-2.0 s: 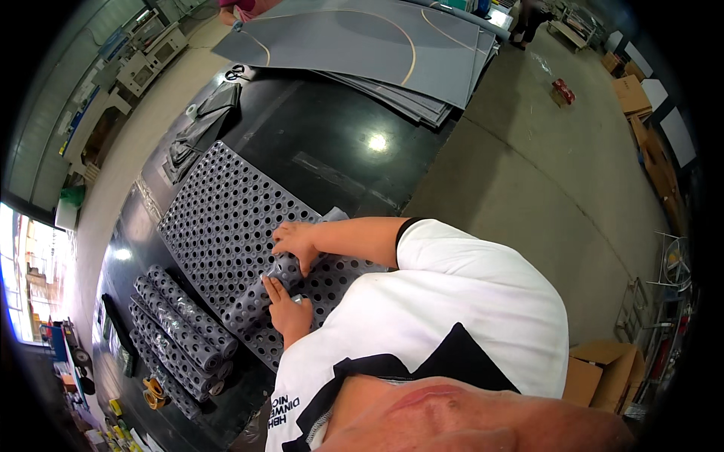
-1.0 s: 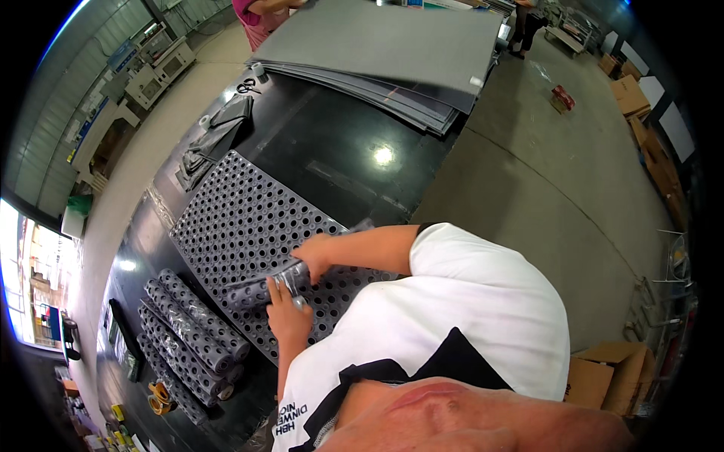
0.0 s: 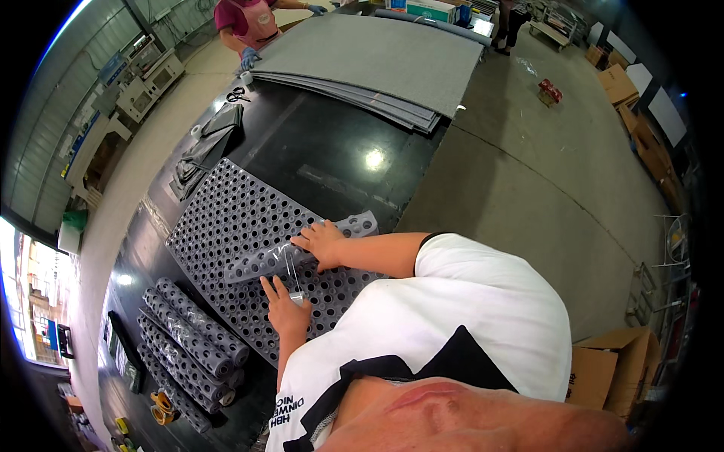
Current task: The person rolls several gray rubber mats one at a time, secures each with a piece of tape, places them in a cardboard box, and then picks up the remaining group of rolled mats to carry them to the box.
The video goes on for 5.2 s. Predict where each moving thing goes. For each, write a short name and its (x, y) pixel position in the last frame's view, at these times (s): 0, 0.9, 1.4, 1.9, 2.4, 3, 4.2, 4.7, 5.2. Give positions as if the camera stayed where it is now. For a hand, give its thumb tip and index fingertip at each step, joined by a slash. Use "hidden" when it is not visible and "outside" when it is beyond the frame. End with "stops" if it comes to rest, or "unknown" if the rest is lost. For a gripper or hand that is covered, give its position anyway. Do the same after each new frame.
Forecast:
gray perforated rubber mat: (301, 252) (302, 276) (292, 227) (254, 232) (178, 349) (171, 350) stops
gray perforated rubber mat: (253, 240) (253, 240) (253, 240) (253, 240) (253, 240) (253, 240) (267, 264) (225, 244) (273, 262)
small roll of clear tape: (296, 299) (307, 333) (290, 273) (262, 388) (242, 401) (233, 402) (244, 401) stops
left hand: (304, 302)/(273, 280) (299, 315)/(283, 309) (283, 256)/(285, 258) (282, 377)/(282, 380) (265, 390)/(262, 388) (261, 391)/(247, 384) (299, 366)/(296, 359) (227, 346)/(223, 335) (291, 347)/(287, 348)
right hand: (315, 264)/(295, 236) (320, 283)/(300, 250) (268, 256)/(262, 230) (280, 233)/(257, 213) (173, 330)/(166, 349) (234, 311)/(210, 309) (331, 272)/(337, 265) (298, 224)/(304, 222) (340, 264)/(338, 261)

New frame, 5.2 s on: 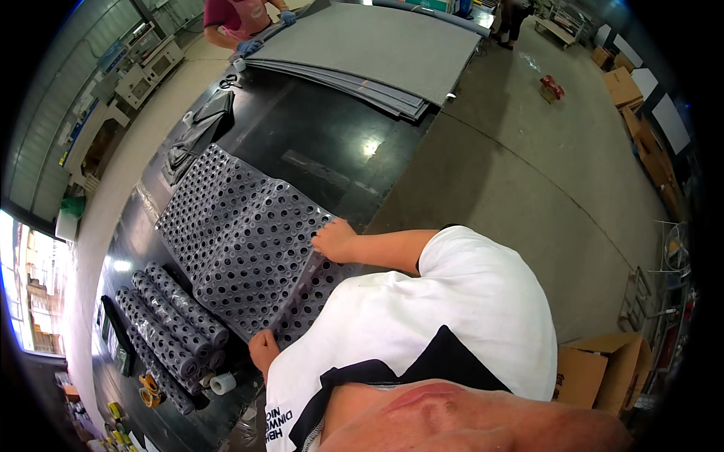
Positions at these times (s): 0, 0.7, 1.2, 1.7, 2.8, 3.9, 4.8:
gray perforated rubber mat: (247, 246) (250, 243) (246, 243) (248, 246) (239, 241) (242, 243) (236, 235)
left hand: (271, 333)/(267, 334) (262, 323)/(251, 321) (284, 332)/(272, 324) (283, 334)/(271, 325) (259, 317)/(253, 319) (249, 301)/(242, 303) (228, 265)/(214, 265)
right hand: (318, 250)/(317, 247) (318, 265)/(304, 264) (330, 262)/(319, 257) (331, 261)/(323, 254) (312, 253)/(311, 242) (304, 243)/(291, 220) (274, 241)/(258, 229)

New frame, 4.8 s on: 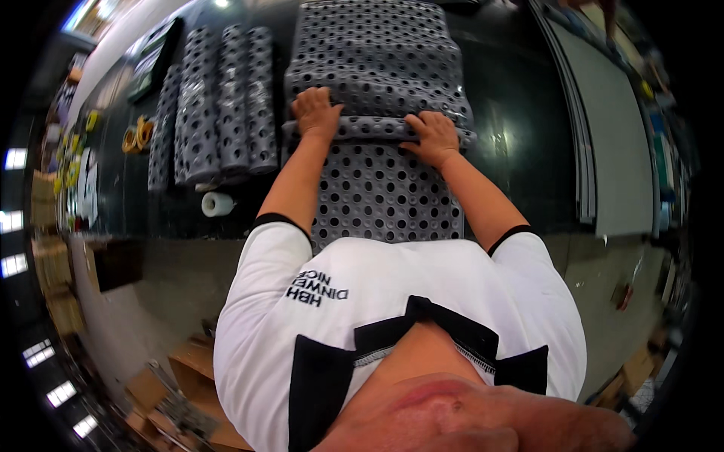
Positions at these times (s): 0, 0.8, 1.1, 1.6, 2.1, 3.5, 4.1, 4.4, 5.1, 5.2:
gray perforated rubber mat: (377, 96) (379, 171) (375, 140) (378, 101) (380, 18) (380, 178) (375, 191) (387, 165) (390, 196) (390, 199)
left hand: (339, 109)/(327, 95) (366, 183)/(359, 159) (363, 109)/(346, 82) (371, 74)/(345, 54) (331, 18)/(339, 8) (293, 192)/(272, 176) (307, 202)/(278, 187) (359, 151)/(345, 124) (360, 199)/(364, 183) (361, 204)/(365, 186)
right hand: (404, 144)/(406, 121) (418, 179)/(419, 157) (407, 162)/(402, 130) (413, 118)/(397, 83) (425, 19)/(411, 8) (459, 195)/(455, 178) (452, 211)/(451, 186) (436, 194)/(424, 154) (443, 198)/(430, 173) (425, 200)/(419, 174)

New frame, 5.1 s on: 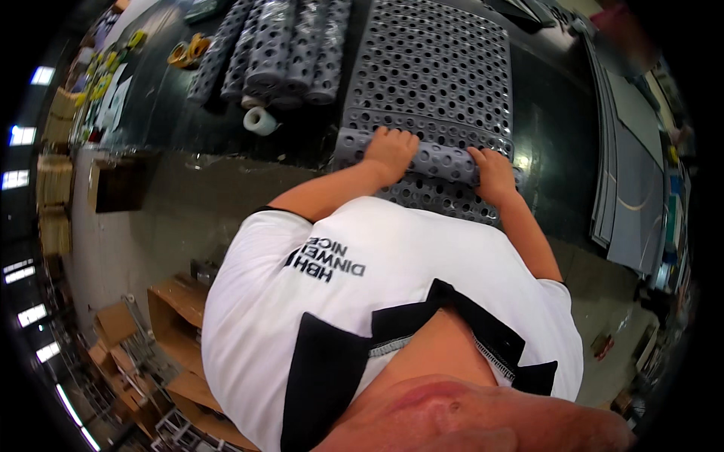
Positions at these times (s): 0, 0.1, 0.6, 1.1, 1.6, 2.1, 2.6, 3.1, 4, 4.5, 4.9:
gray perforated rubber mat: (432, 160) (432, 163) (427, 160) (425, 158) (441, 159) (446, 160) (439, 163) (436, 182) (440, 124) (428, 131) (454, 113)
small roll of clear tape: (260, 121) (260, 121) (265, 117) (257, 124) (431, 118) (418, 97) (421, 84) (426, 90) (411, 133) (401, 160) (431, 117)
left hand: (403, 156)/(411, 141) (402, 162)/(411, 144) (256, 106)/(247, 97) (249, 124)/(252, 119) (418, 114)/(429, 111) (409, 91)/(413, 85) (407, 87)/(407, 75) (418, 157)/(426, 147) (439, 92)/(420, 71) (400, 159)/(411, 126) (429, 123)/(441, 91)
right hand: (479, 177)/(473, 150) (464, 172)/(466, 146) (443, 149)/(446, 153) (430, 143)/(434, 146) (431, 141)/(450, 111) (424, 144)/(421, 142) (426, 149)/(427, 144) (437, 201)/(433, 190) (443, 147)/(446, 105) (437, 159)/(445, 134) (446, 133)/(461, 96)

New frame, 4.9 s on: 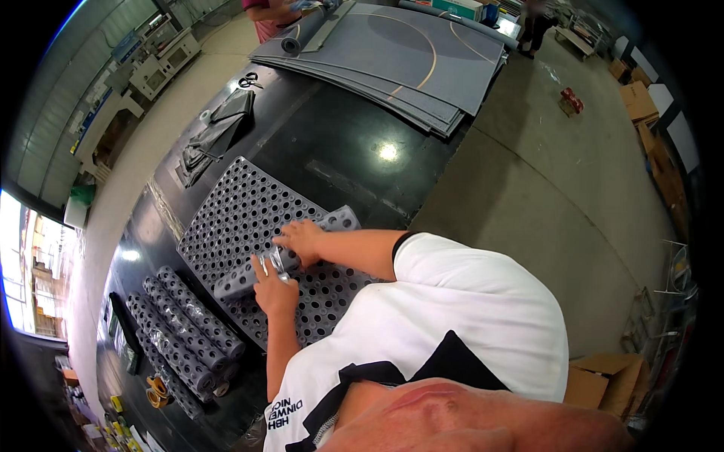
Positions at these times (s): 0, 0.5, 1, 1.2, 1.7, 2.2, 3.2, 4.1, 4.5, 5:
gray perforated rubber mat: (287, 255) (284, 262) (296, 263) (300, 280) (298, 263) (301, 248) (293, 219) (177, 383) (173, 358) (166, 358)
gray perforated rubber mat: (258, 228) (258, 228) (258, 228) (258, 228) (258, 228) (258, 228) (258, 228) (258, 228) (258, 228) (279, 268)
small roll of clear tape: (283, 278) (282, 294) (292, 288) (303, 314) (293, 311) (301, 310) (320, 331) (246, 390) stops
left hand: (288, 281)/(265, 259) (289, 297)/(268, 270) (296, 297)/(274, 269) (306, 315)/(280, 289) (304, 312)/(267, 289) (299, 297)/(271, 290) (314, 321)/(315, 319) (201, 417)/(193, 411) (204, 384)/(192, 384) (199, 381)/(184, 396)
right hand: (302, 269)/(276, 241) (302, 277)/(281, 254) (314, 284)/(295, 253) (317, 281)/(300, 245) (319, 277)/(296, 243) (318, 265)/(292, 239) (272, 234)/(272, 214) (124, 361)/(133, 349) (231, 377)/(194, 367) (362, 239)/(369, 219)

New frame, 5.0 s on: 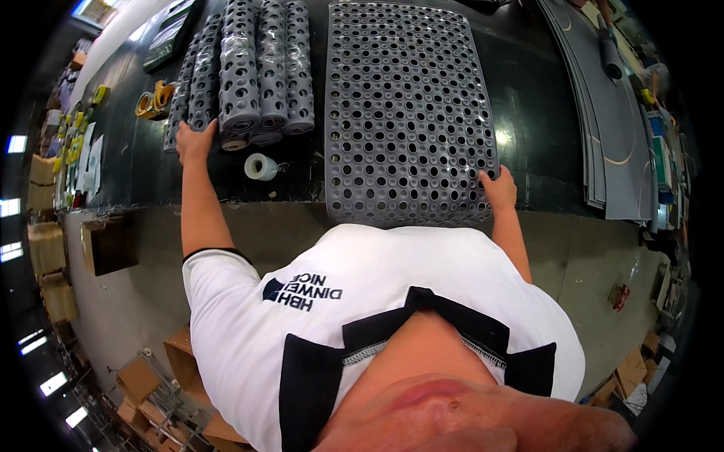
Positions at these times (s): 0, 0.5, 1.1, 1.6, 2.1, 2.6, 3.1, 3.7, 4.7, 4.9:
gray perforated rubber mat: (407, 113) (424, 121) (439, 90) (432, 96) (455, 76) (464, 81) (438, 103) (437, 84) (463, 51) (457, 34)
left hand: (213, 121)/(180, 123) (351, 186)/(325, 161) (324, 32)/(312, 25) (370, 185)/(374, 160) (349, 153)/(344, 149) (352, 159)/(355, 152) (358, 175)/(358, 162) (353, 139)/(347, 135) (370, 119)/(356, 105) (364, 78)/(341, 61)
right hand: (480, 174)/(498, 170) (491, 146)/(491, 145) (530, 52)/(531, 52) (473, 178)/(480, 144) (465, 155)/(470, 150) (456, 170)/(457, 158) (469, 167)/(470, 162) (464, 141)/(470, 138) (450, 115)/(451, 102) (450, 79)/(452, 70)

